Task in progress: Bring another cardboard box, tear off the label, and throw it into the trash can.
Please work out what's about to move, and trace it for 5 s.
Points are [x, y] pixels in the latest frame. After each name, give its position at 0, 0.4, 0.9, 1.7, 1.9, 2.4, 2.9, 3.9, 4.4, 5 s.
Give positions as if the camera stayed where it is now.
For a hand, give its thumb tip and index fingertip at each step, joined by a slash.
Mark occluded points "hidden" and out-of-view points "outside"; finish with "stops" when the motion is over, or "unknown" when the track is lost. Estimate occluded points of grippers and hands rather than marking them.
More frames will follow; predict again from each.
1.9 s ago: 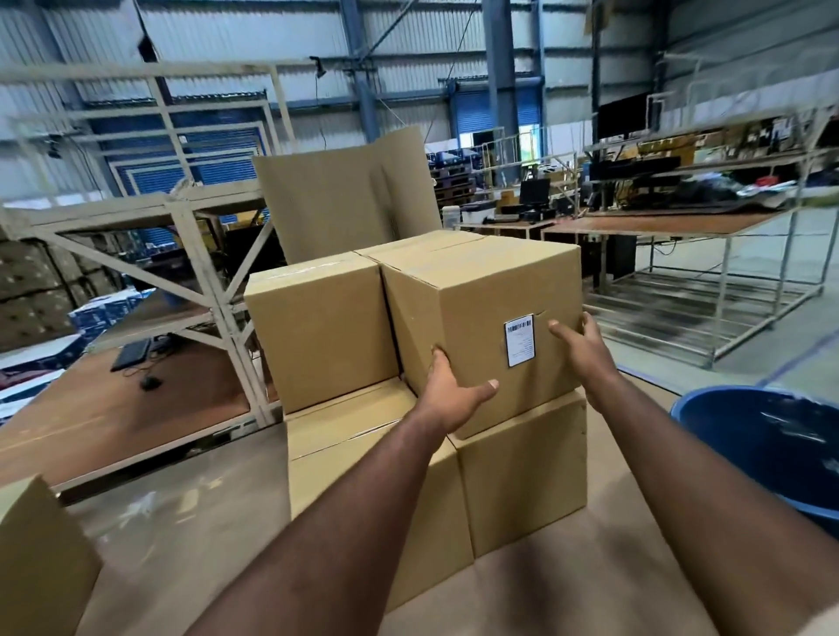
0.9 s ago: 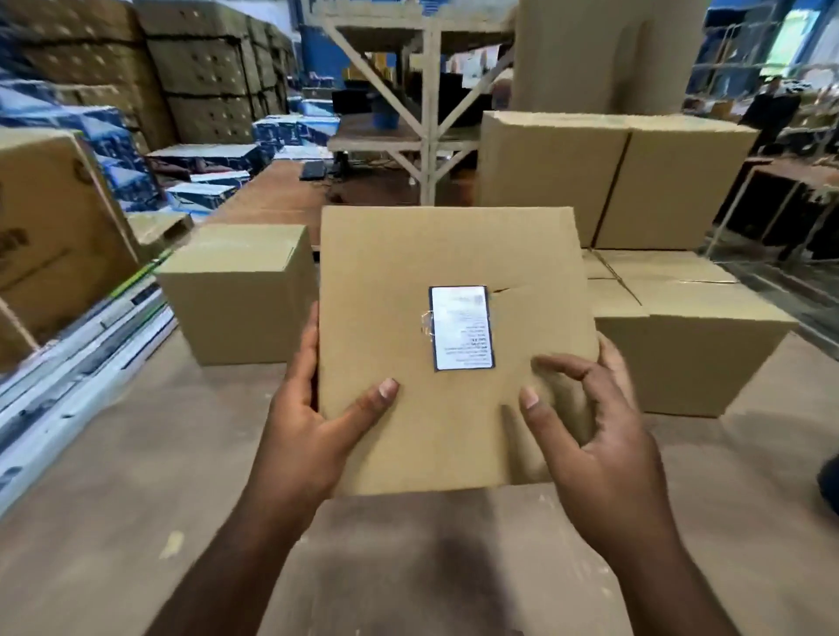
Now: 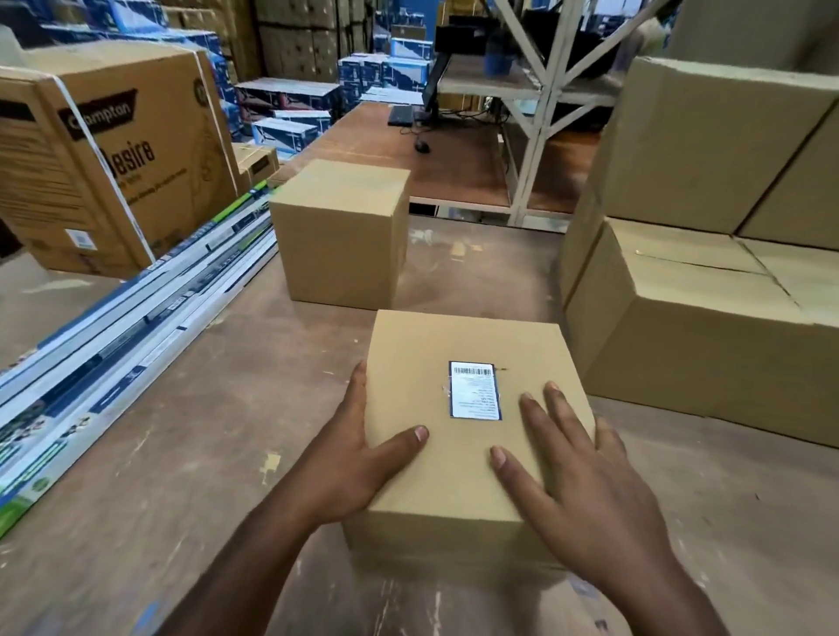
brown cardboard box: [465, 443] [461, 442] [465, 450] [470, 454] [470, 452] [470, 455] [469, 455] [471, 454] [469, 453] [474, 458]
left hand: [424, 429]/[386, 357] [411, 429]/[391, 366] [414, 425]/[376, 356] [459, 390]/[454, 353] [459, 387]/[455, 346] [465, 386]/[462, 356] [459, 383]/[452, 348] [458, 378]/[460, 348] [458, 382]/[463, 353] [462, 369]/[465, 347]
right hand: [500, 450]/[528, 383] [501, 462]/[517, 394] [517, 456]/[528, 393] [489, 390]/[494, 355] [485, 380]/[482, 362] [487, 378]/[486, 364] [505, 376]/[492, 360] [496, 373]/[493, 364] [500, 367]/[494, 355] [504, 358]/[508, 344]

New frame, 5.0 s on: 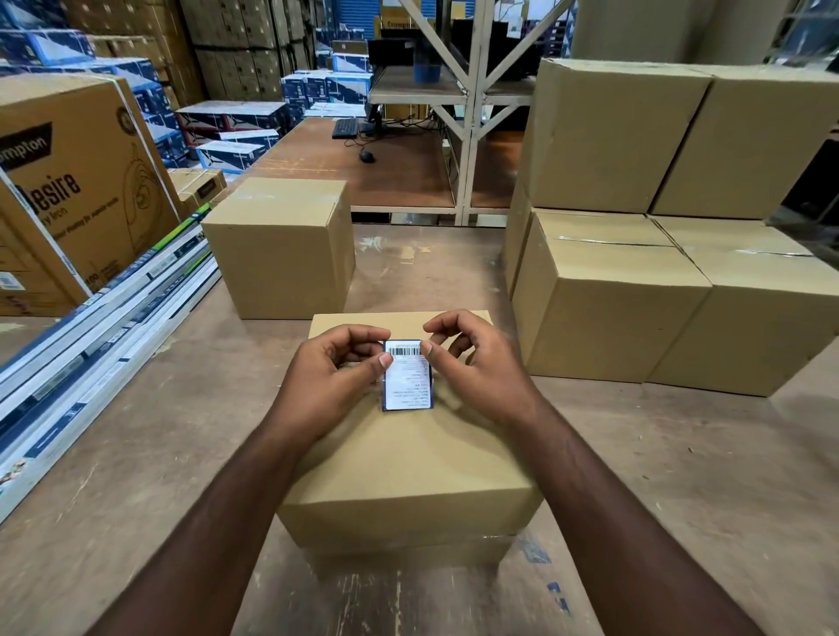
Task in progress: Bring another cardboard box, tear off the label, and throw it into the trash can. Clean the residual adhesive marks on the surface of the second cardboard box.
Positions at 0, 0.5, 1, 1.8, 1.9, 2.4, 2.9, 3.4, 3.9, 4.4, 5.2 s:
brown cardboard box: [408, 443] [426, 427] [426, 427] [426, 427] [426, 427] [426, 427] [426, 427] [407, 422] stops
white barcode label with blue back: [406, 375] [461, 355] [784, 463] outside outside hidden hidden hidden hidden hidden hidden
left hand: [386, 360]/[387, 340] [427, 354]/[431, 341] [733, 458]/[737, 419] outside outside outside [530, 365]/[540, 351] [357, 391]/[376, 360] [358, 392]/[375, 364] [358, 390]/[374, 364] [356, 385]/[375, 363]
right hand: [425, 346]/[428, 332] [500, 344]/[497, 345] [811, 482]/[816, 452] outside outside outside [582, 354]/[576, 339] [405, 411]/[415, 354] [390, 399]/[402, 344] [390, 391]/[398, 347] [358, 425]/[384, 381]

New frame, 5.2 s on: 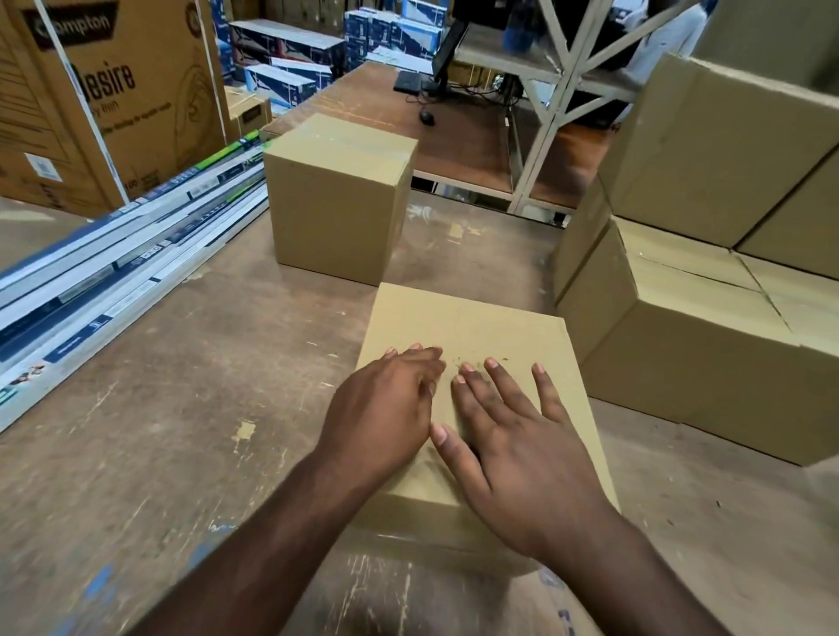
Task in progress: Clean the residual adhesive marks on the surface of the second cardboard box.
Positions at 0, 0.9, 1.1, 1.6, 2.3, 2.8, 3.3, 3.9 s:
brown cardboard box: [472, 426] [483, 441] [481, 442] [482, 446] [491, 459] [488, 461] [489, 460] [502, 464]
left hand: [427, 374]/[447, 353] [434, 378]/[451, 357] [434, 378]/[450, 357] [435, 378]/[453, 361] [443, 382]/[462, 366] [443, 381]/[462, 363] [411, 378]/[457, 352] [410, 397]/[450, 347]
right hand: [438, 426]/[454, 376] [449, 471]/[452, 395] [500, 460]/[478, 430] [466, 451]/[469, 394] [478, 440]/[483, 376] [483, 452]/[490, 376] [485, 463]/[488, 380] [500, 412]/[506, 356]

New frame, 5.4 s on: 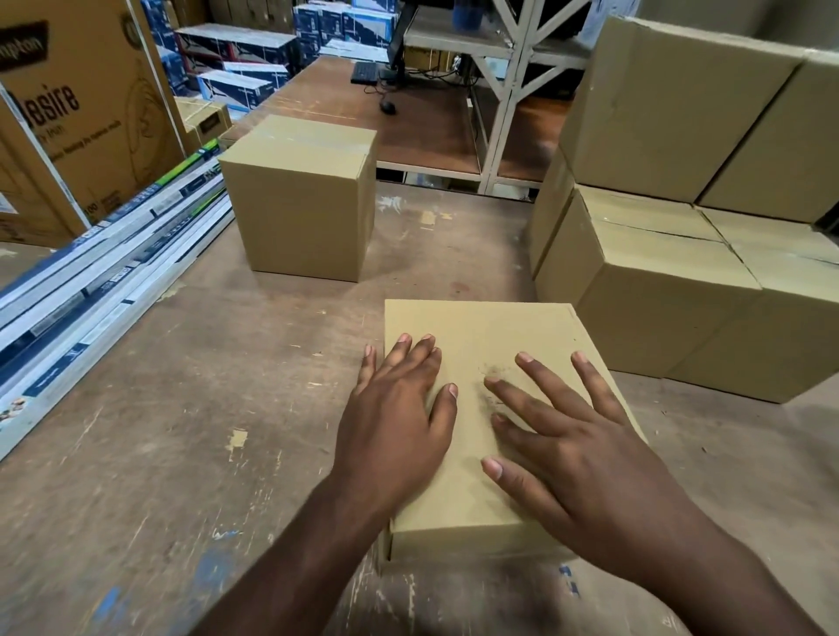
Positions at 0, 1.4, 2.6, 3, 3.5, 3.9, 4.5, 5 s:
brown cardboard box: [501, 435] [501, 439] [507, 445] [499, 440] [453, 392] [446, 331] [445, 306] [436, 241]
left hand: [452, 378]/[438, 333] [404, 379]/[424, 323] [424, 376]/[425, 332] [406, 374]/[381, 330] [337, 335]/[345, 342] [344, 343]/[337, 308] [385, 280]/[379, 292] [370, 219]/[349, 154]
right hand: [490, 458]/[492, 434] [536, 376]/[546, 315] [627, 366]/[656, 348] [655, 533]/[605, 464] [541, 326]/[565, 283] [458, 313]/[476, 270] [472, 341]/[471, 292] [456, 240]/[452, 218]

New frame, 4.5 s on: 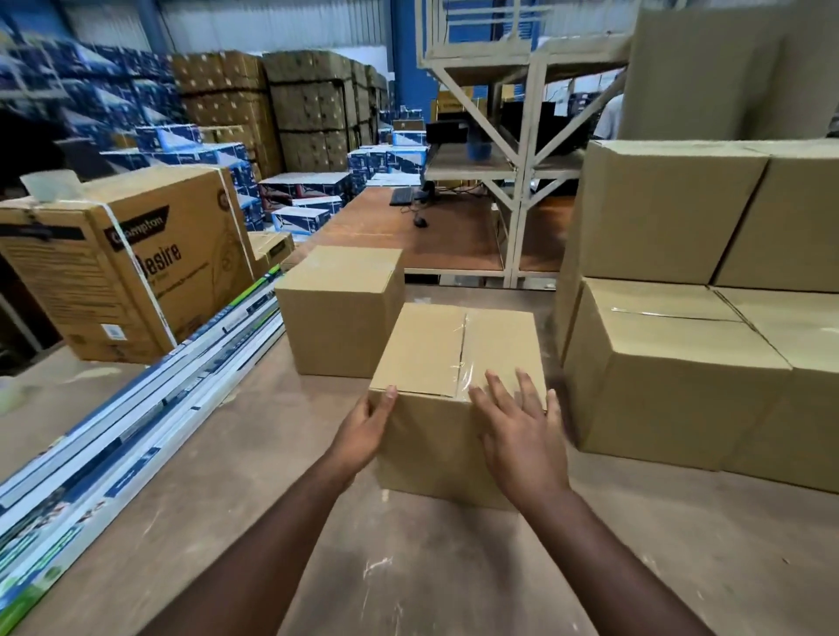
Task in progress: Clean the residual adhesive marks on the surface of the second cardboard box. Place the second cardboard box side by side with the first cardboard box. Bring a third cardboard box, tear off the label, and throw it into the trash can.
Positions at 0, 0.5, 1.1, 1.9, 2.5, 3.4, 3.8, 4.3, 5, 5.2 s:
brown cardboard box: [456, 404] [451, 342] [443, 310] stops
brown cardboard box with staples and clear tape: [669, 374] [669, 374] [669, 374] [669, 374] [669, 374] [657, 361] [596, 426] [528, 470] [510, 520] [508, 521]
white barcode label with dark border: hidden hidden hidden hidden hidden hidden [702, 428] [539, 458] [517, 454] [514, 458]
left hand: [395, 384]/[395, 394] [391, 328]/[372, 278] [388, 307]/[381, 279] [438, 327]/[437, 303] [644, 366]/[646, 342] [599, 404]/[595, 393] [533, 426]/[499, 412] [449, 416]/[455, 409] [496, 452]/[467, 387] [502, 477]/[482, 409]
right hand: [483, 437]/[477, 390] [468, 340]/[463, 321] [456, 305]/[453, 291] [476, 323]/[493, 291] [743, 389]/[758, 370] [817, 396]/[795, 399] [729, 428]/[735, 422] [637, 461]/[632, 471] [554, 464]/[565, 425] [562, 469]/[573, 432]

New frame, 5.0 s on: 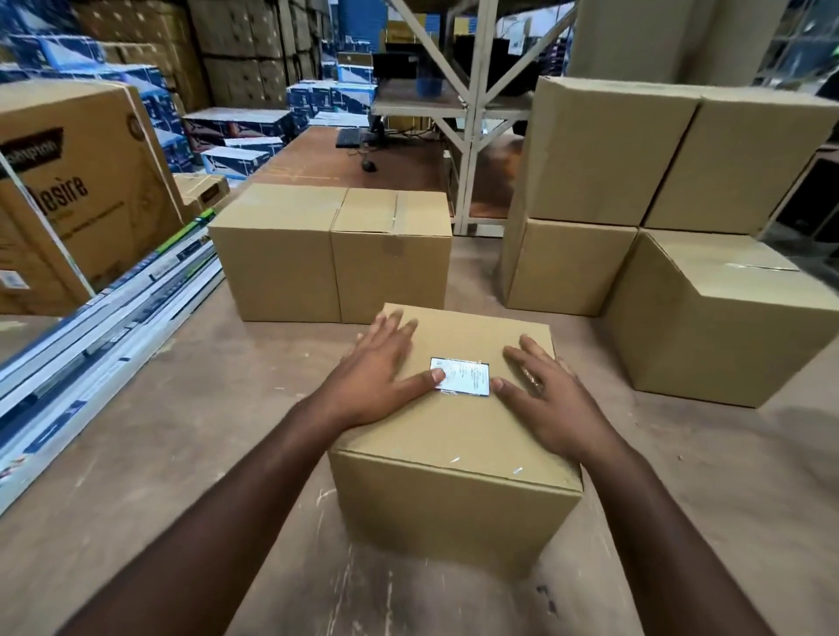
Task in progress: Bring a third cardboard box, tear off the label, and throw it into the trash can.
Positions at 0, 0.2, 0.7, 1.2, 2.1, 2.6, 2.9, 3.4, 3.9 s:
brown cardboard box with staples and clear tape: [455, 439] [453, 440] [421, 442] [408, 449] [409, 448] [408, 449] [408, 448] [409, 447] [406, 454]
white barcode label with dark border: [460, 376] [458, 380] [439, 380] [412, 386] stops
left hand: [440, 374]/[413, 317] [446, 395]/[428, 338] [421, 396]/[428, 337] [393, 375]/[393, 337] [390, 367]/[387, 360] [400, 371]/[394, 363] [397, 368]/[394, 361] [391, 362]/[388, 363] [388, 356]/[384, 364]
right hand: [493, 382]/[505, 349] [501, 386]/[512, 354] [504, 346]/[517, 338] [476, 407]/[513, 392] [426, 351]/[429, 358] [429, 353]/[432, 358] [425, 355]/[424, 359] [420, 355]/[421, 359] [414, 356]/[420, 353]

